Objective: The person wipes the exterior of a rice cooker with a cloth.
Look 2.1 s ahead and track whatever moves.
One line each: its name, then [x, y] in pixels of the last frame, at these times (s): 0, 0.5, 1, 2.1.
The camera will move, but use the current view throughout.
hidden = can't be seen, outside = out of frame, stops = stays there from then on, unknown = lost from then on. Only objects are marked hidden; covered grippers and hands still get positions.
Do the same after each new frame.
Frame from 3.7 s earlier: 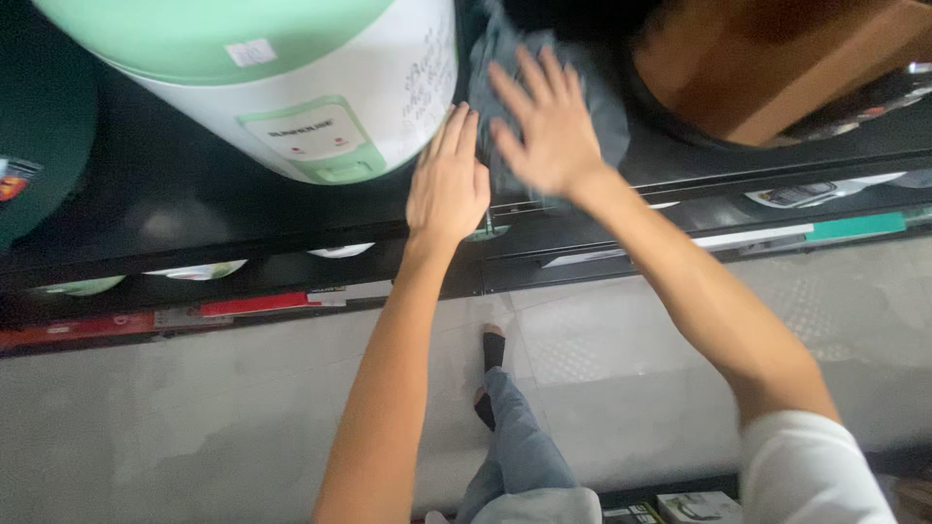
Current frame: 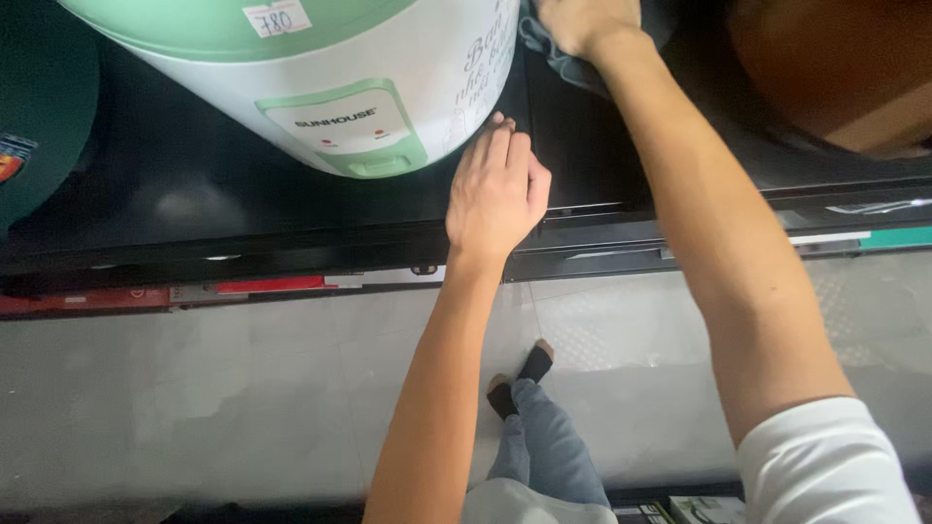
gray-blue cloth: hidden [617, 118] [603, 49] [597, 93]

